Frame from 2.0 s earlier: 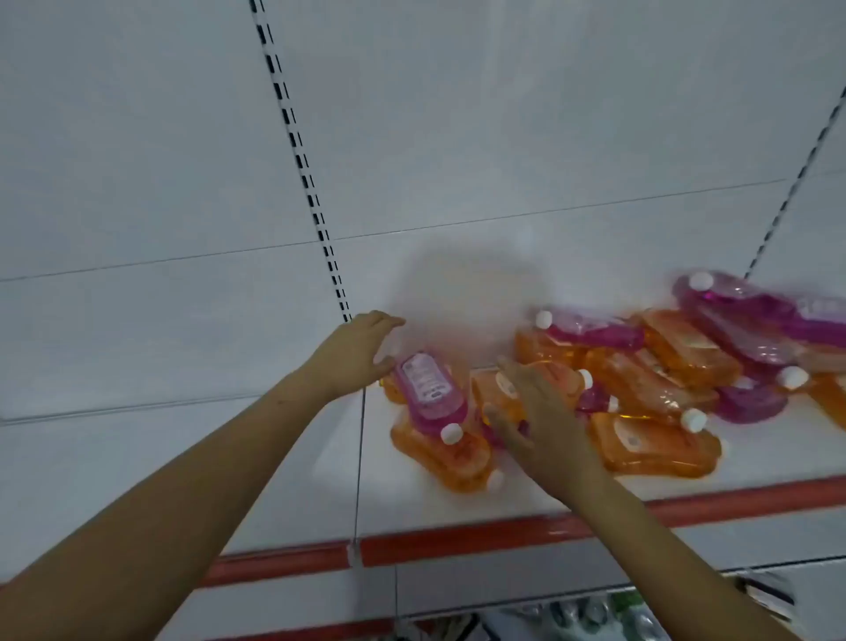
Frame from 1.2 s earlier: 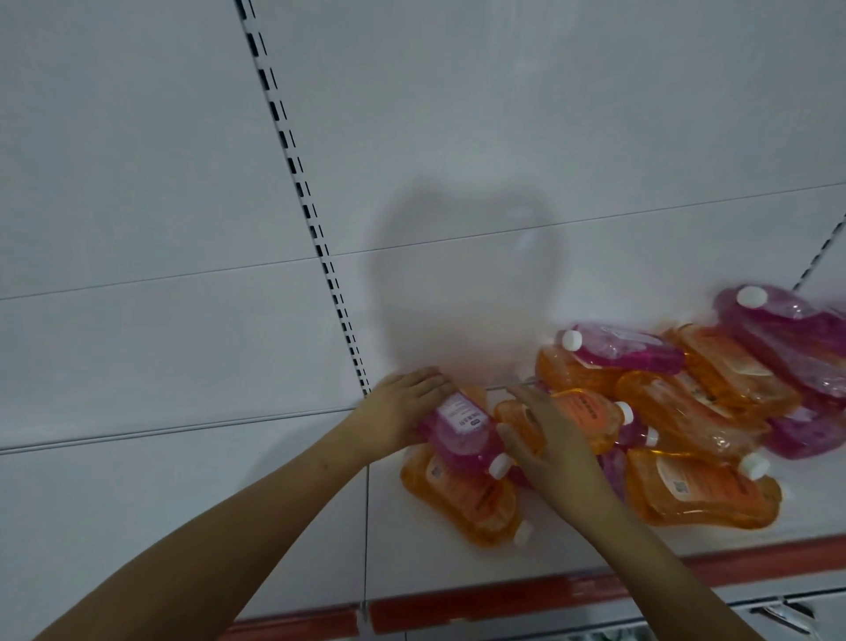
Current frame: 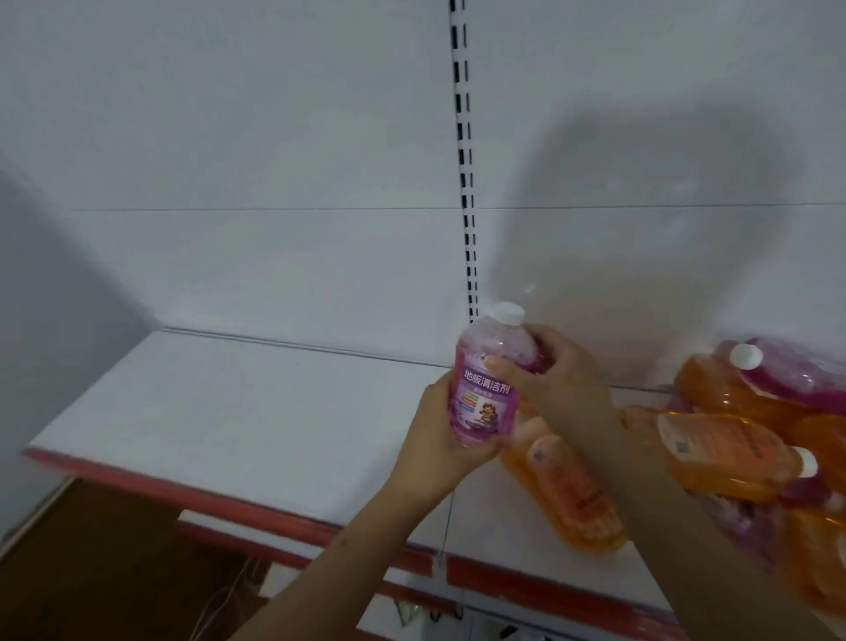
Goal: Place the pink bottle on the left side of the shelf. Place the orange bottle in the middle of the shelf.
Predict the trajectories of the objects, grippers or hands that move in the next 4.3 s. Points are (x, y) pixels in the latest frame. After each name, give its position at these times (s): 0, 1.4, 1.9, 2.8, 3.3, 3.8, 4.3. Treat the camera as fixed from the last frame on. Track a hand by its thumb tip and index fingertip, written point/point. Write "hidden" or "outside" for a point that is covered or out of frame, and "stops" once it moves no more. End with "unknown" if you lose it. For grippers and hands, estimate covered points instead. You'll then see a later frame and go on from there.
pink bottle with white cap: (489, 379) (119, 321) (120, 316) (137, 317) stops
left hand: (511, 439)/(497, 394) (130, 354)/(129, 335) (149, 344)/(131, 322) (130, 342)/(127, 322) (290, 411)/(304, 374) (506, 488)/(534, 440) (532, 515)/(576, 446)
right hand: (481, 362)/(501, 328) (92, 320)/(103, 292) (102, 311)/(125, 298) (70, 268)/(106, 246) (219, 266)/(254, 233) (554, 347)/(589, 310) (631, 439)/(630, 412)

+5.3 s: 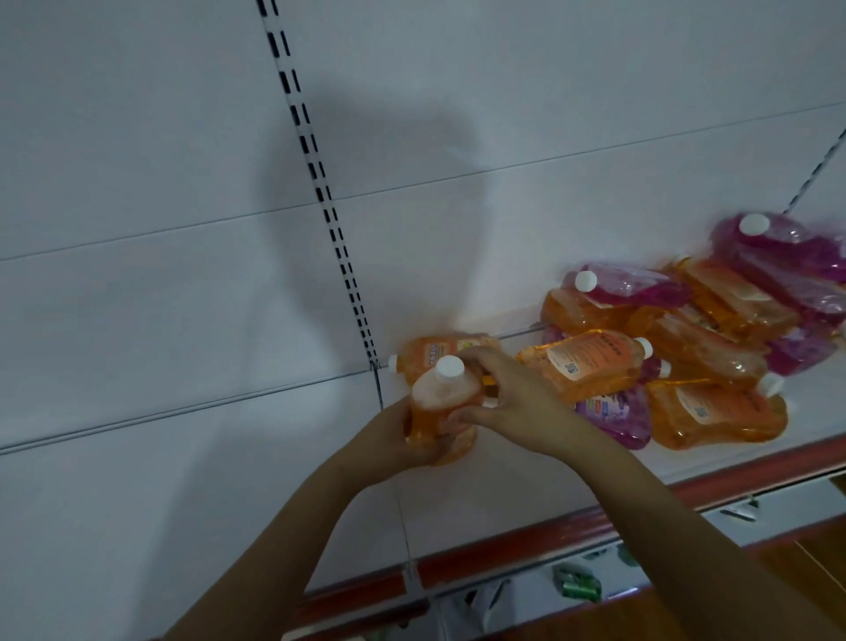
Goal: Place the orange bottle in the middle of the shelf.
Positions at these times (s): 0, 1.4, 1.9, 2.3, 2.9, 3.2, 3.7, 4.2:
orange bottle with white cap: (446, 410) (265, 464) (132, 554) (135, 572) (357, 490) (426, 488) (442, 500) (442, 504)
left hand: (456, 443)/(455, 405) (271, 520)/(256, 485) (153, 600)/(145, 561) (149, 614)/(146, 567) (366, 544)/(345, 498) (429, 543)/(405, 499) (438, 551)/(427, 494) (384, 438)/(397, 423)
right hand: (447, 415)/(448, 352) (259, 434)/(259, 407) (111, 542)/(110, 493) (109, 586)/(116, 514) (361, 499)/(341, 434) (445, 496)/(423, 430) (462, 510)/(437, 437) (470, 394)/(459, 362)

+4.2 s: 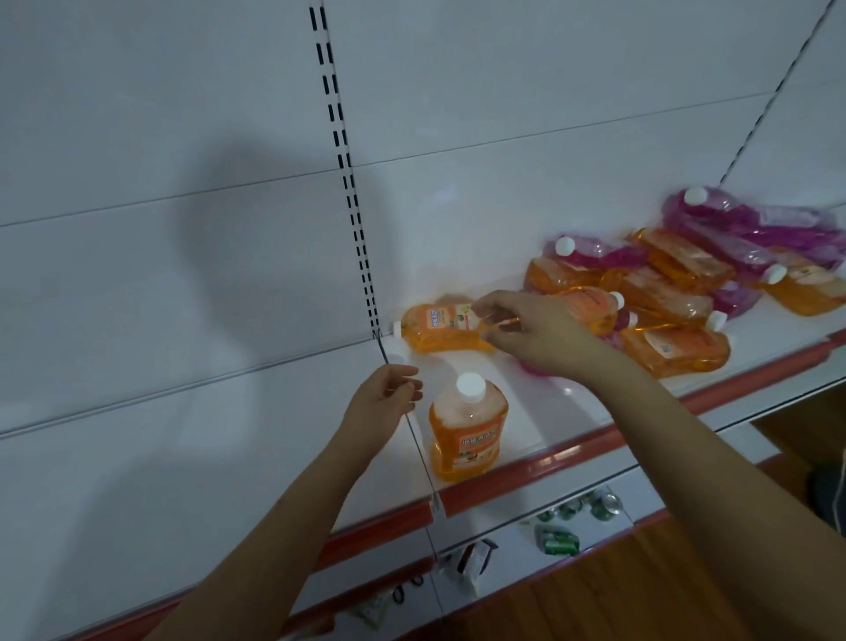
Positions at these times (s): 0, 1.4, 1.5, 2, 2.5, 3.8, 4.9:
orange bottle with white cap: (468, 428) (468, 428) (468, 428) (468, 428) (470, 425) (397, 311) (399, 304)
orange bottle with white cap: (446, 326) (462, 255) (475, 254) (565, 309) (536, 381) (450, 294) (449, 290)
left hand: (404, 385)/(414, 373) (472, 293)/(450, 267) (481, 292)/(465, 267) (549, 326)/(534, 288) (496, 450)/(456, 404) (403, 341)/(380, 334) (567, 349)/(541, 300)
right hand: (485, 333)/(472, 308) (450, 228)/(486, 225) (487, 218)/(501, 214) (572, 301)/(570, 257) (537, 393)/(534, 341) (454, 297)/(459, 277) (605, 290)/(602, 288)

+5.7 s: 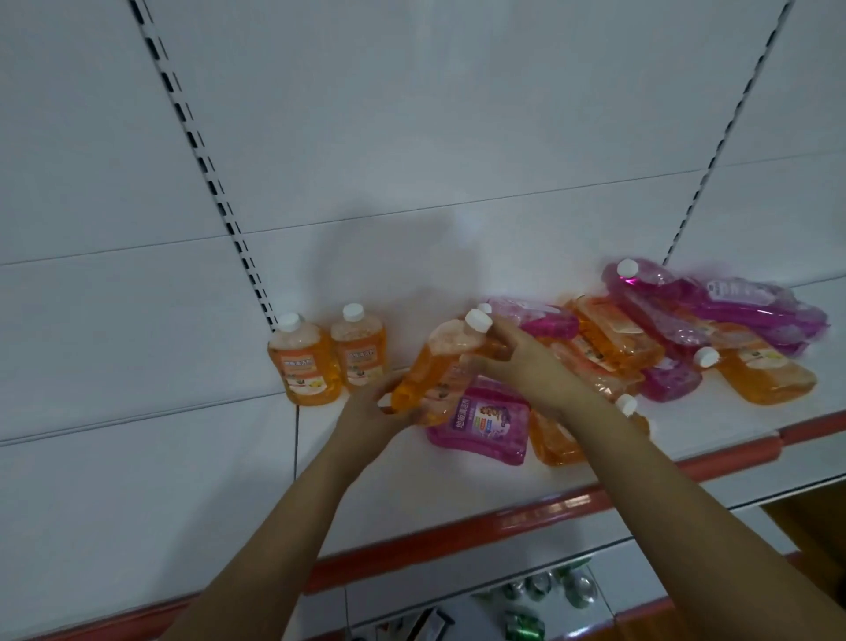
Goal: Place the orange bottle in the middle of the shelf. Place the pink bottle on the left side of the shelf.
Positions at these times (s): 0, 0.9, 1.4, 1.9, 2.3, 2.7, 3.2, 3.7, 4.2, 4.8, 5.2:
orange bottle with white cap: (440, 370) (410, 339) stops
pink bottle with white cap: (480, 424) (480, 424) (480, 424) (463, 430) (441, 424) (438, 425) (305, 437) outside outside outside outside
left hand: (429, 406)/(426, 375) (426, 399)/(409, 404) (409, 423)/(402, 418) (411, 471)/(417, 460) (478, 466)/(455, 452) (447, 462)/(438, 441) (297, 483)/(273, 458) outside outside outside outside
right hand: (459, 360)/(459, 321) (398, 336)/(403, 296) (434, 357)/(444, 334) (446, 455)/(477, 407) (415, 418)/(449, 411) (442, 394)/(438, 378) (309, 405)/(305, 387) outside outside outside outside

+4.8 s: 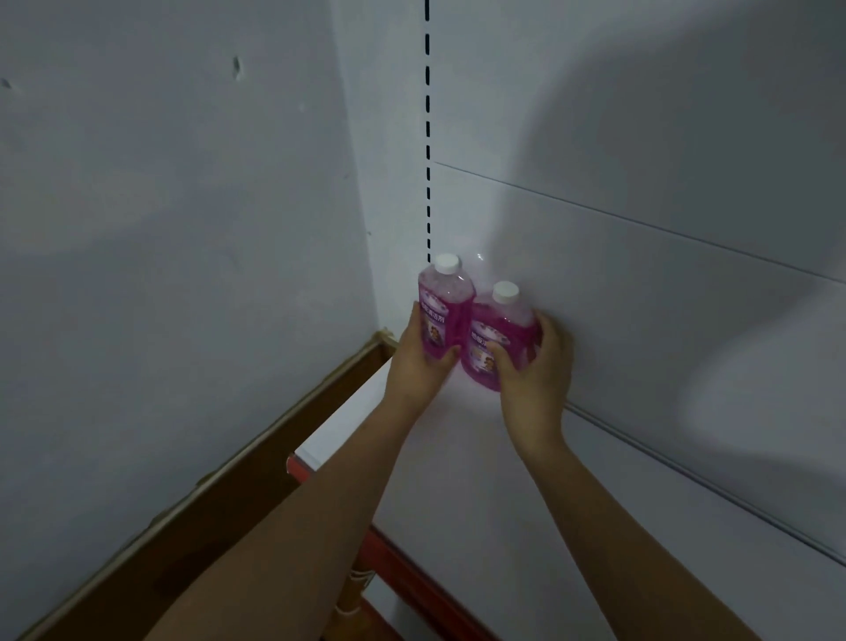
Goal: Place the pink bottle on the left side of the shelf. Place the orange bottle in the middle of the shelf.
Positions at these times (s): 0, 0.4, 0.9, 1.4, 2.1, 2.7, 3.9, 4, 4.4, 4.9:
left hand: (467, 344)/(442, 304) (468, 341)/(437, 310) (449, 346)/(405, 319) (625, 532)/(582, 438) unknown
right hand: (489, 348)/(526, 317) (489, 362)/(521, 349) (519, 357)/(534, 347) (640, 392)/(690, 319) unknown

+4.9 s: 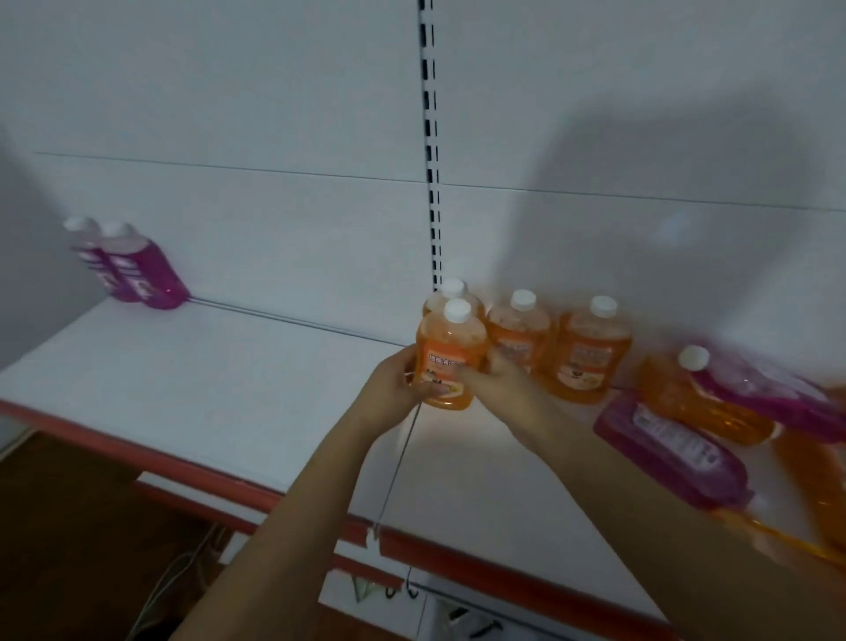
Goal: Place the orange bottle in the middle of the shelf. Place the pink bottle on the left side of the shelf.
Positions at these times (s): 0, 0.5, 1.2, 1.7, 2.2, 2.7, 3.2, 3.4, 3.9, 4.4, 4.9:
pink bottle with white cap: (671, 449) (671, 449) (671, 449) (682, 457) (690, 448) (707, 431) (477, 439) (316, 446) (8, 406) (117, 290) (156, 269)
left hand: (448, 386)/(444, 361) (444, 379)/(447, 352) (468, 442)/(475, 431) (630, 479)/(636, 414) (641, 461)/(635, 412) (659, 451)/(650, 422) (461, 497)/(454, 476) (305, 505)/(321, 486) (5, 457)/(44, 433) (118, 328)/(133, 322) (159, 305)/(168, 278)
right hand: (437, 364)/(444, 340) (432, 374)/(447, 333) (598, 360)/(588, 337) (723, 483)/(723, 452) (733, 464)/(752, 406) (727, 411)/(734, 358) (490, 405)/(499, 365) (328, 401)/(345, 373) (5, 383)/(53, 348) (105, 288)/(131, 256) (156, 275)/(192, 251)

